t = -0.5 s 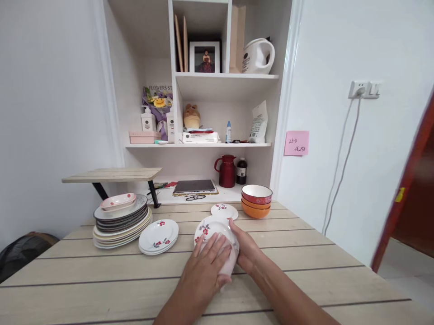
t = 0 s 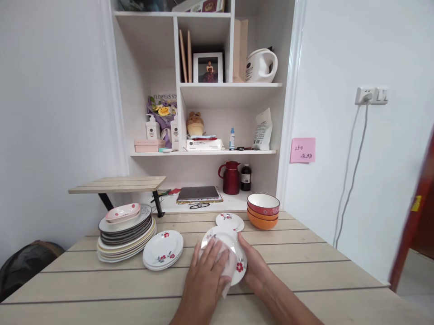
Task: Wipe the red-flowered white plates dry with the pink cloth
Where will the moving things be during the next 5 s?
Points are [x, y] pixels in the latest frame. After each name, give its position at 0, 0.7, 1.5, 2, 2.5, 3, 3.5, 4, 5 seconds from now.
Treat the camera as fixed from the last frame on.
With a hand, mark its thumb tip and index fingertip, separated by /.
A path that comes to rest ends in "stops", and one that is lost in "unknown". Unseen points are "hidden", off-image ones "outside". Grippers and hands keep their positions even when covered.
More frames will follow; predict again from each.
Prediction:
white plate with red flowers: [224, 255] [225, 255] [223, 260] [215, 262] [226, 253] [212, 274] [228, 253] [212, 276] [214, 273]
pink cloth: [224, 262] [223, 256] [218, 261] [229, 270] [227, 272] [218, 264] [236, 281] [215, 267] [213, 265]
left hand: [230, 279]/[232, 254] [224, 271]/[229, 258] [214, 266]/[217, 249] [226, 283]/[232, 255] [222, 280]/[235, 261] [217, 276]/[217, 246] [235, 300]/[241, 266] [213, 271]/[212, 247] [210, 269]/[210, 247]
right hand: [236, 232]/[219, 238] [238, 232]/[220, 237] [234, 236]/[219, 242] [230, 239]/[214, 251] [239, 232]/[221, 239] [225, 245]/[214, 249] [241, 234]/[223, 242] [226, 245]/[213, 252] [227, 243]/[213, 251]

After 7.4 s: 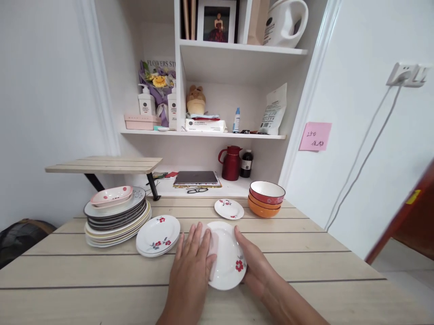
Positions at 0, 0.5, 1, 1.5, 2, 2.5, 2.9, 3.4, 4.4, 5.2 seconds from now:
white plate with red flowers: [222, 255] [217, 273] [222, 254] [229, 244] [240, 231] [236, 237] [220, 247] [221, 252] [218, 239] [216, 249]
pink cloth: [210, 253] [200, 245] [201, 251] [209, 258] [237, 283] [209, 258] [206, 268] [207, 266] [206, 261] [203, 260]
left hand: [209, 254]/[210, 232] [205, 242]/[205, 241] [209, 241]/[208, 244] [216, 246]/[216, 252] [242, 282]/[238, 291] [208, 240]/[213, 240] [213, 245]/[211, 240] [198, 262]/[213, 247] [207, 247]/[205, 241] [208, 245]/[203, 244]
right hand: [233, 226]/[219, 235] [221, 238]/[213, 238] [231, 229]/[224, 228] [239, 224]/[233, 223] [253, 219]/[245, 219] [243, 222]/[240, 216] [227, 241]/[222, 223] [229, 251]/[217, 232] [225, 238]/[222, 225] [228, 239]/[229, 242]

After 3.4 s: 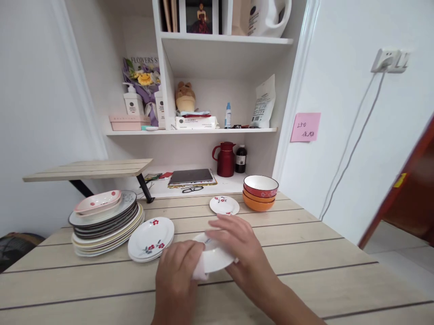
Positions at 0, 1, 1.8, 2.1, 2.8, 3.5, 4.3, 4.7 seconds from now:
white plate with red flowers: [213, 252] [210, 239] [209, 248] [212, 240] [211, 258] [224, 231] [211, 255] [215, 249]
pink cloth: [199, 267] [199, 262] [196, 261] [198, 261] [200, 263] [215, 273] [204, 257] [206, 247]
left hand: [190, 264]/[204, 247] [199, 247]/[198, 241] [200, 246]/[196, 244] [205, 247]/[201, 243] [189, 260]/[203, 247] [221, 258]/[217, 256] [222, 273]/[200, 225] [198, 251]/[198, 230]
right hand: [221, 250]/[207, 232] [217, 236]/[215, 223] [219, 238]/[221, 241] [226, 227]/[219, 221] [222, 256]/[205, 253] [235, 217]/[226, 214] [222, 228]/[207, 231] [227, 225]/[212, 229]

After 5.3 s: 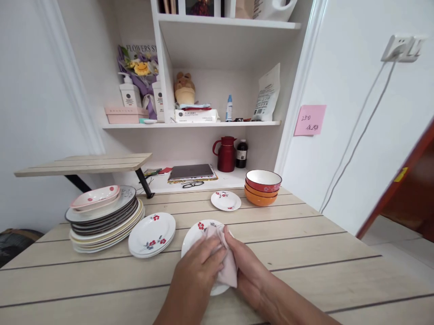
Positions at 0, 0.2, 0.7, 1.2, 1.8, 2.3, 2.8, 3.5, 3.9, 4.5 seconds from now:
white plate with red flowers: [207, 257] [212, 253] [209, 252] [213, 252] [207, 265] [214, 245] [217, 243] [216, 243] [216, 247] [213, 247]
pink cloth: [220, 257] [213, 247] [227, 265] [214, 246] [213, 244] [222, 253] [220, 258] [221, 257] [214, 248] [218, 242]
left hand: [218, 259]/[228, 251] [209, 250]/[215, 240] [227, 267]/[232, 251] [212, 255]/[213, 236] [208, 250]/[216, 241] [218, 262]/[228, 251] [216, 262]/[223, 255] [217, 265]/[224, 252] [206, 256]/[211, 241] [208, 259]/[217, 234]
right hand: [222, 227]/[209, 237] [224, 225]/[206, 232] [222, 225]/[209, 238] [225, 224]/[205, 229] [221, 226]/[199, 236] [231, 219]/[208, 232] [233, 218]/[211, 229] [230, 220]/[209, 231] [229, 223]/[209, 228] [227, 222]/[206, 226]

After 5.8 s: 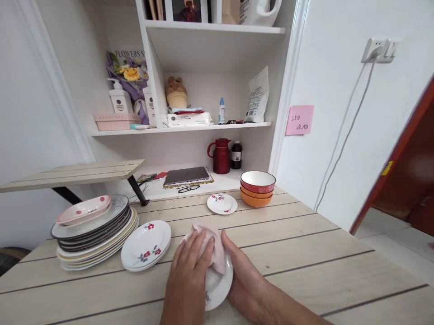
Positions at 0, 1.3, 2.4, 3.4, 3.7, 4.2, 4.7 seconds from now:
white plate with red flowers: [205, 270] [213, 252] [213, 258] [215, 249] [216, 250] [223, 240] [213, 256]
pink cloth: [212, 249] [227, 263] [209, 253] [221, 263] [213, 260] [216, 256] [223, 272]
left hand: [197, 265]/[215, 241] [217, 280]/[234, 259] [202, 269]/[208, 244] [220, 275]/[225, 262] [204, 273]/[214, 254] [213, 283]/[220, 247] [217, 275]/[224, 258]
right hand: [222, 231]/[198, 239] [226, 225]/[210, 242] [223, 226]/[205, 235] [230, 221]/[206, 237] [229, 221]/[205, 233] [236, 215]/[214, 221] [227, 223]/[207, 238]

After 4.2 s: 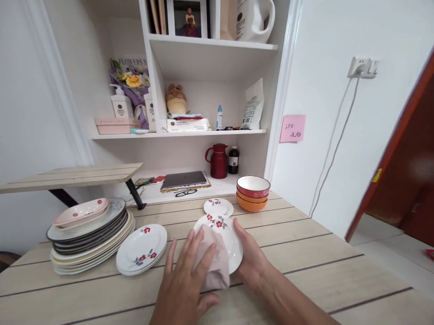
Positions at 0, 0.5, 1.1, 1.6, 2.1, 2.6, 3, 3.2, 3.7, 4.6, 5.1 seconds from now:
white plate with red flowers: [218, 244] [209, 259] [206, 269] [208, 263] [209, 263] [205, 265] [208, 257] [202, 268] [209, 252] [202, 267] [215, 245]
pink cloth: [212, 259] [217, 274] [200, 262] [211, 261] [219, 263] [202, 253] [216, 262] [209, 253] [216, 263] [212, 259] [212, 266]
left hand: [208, 286]/[216, 250] [212, 278]/[219, 261] [191, 257]/[187, 247] [199, 270]/[210, 255] [207, 278]/[225, 266] [197, 263]/[206, 249] [209, 278]/[221, 268] [207, 268]/[214, 254] [214, 278]/[221, 272] [205, 270]/[215, 262] [201, 282]/[214, 267]
right hand: [232, 219]/[211, 224] [223, 226]/[203, 241] [216, 231]/[198, 242] [221, 230]/[200, 242] [220, 228]/[204, 245] [218, 228]/[199, 241] [222, 225]/[202, 242] [216, 229]/[197, 244] [223, 224]/[204, 238] [217, 228]/[196, 241] [227, 223]/[214, 226]

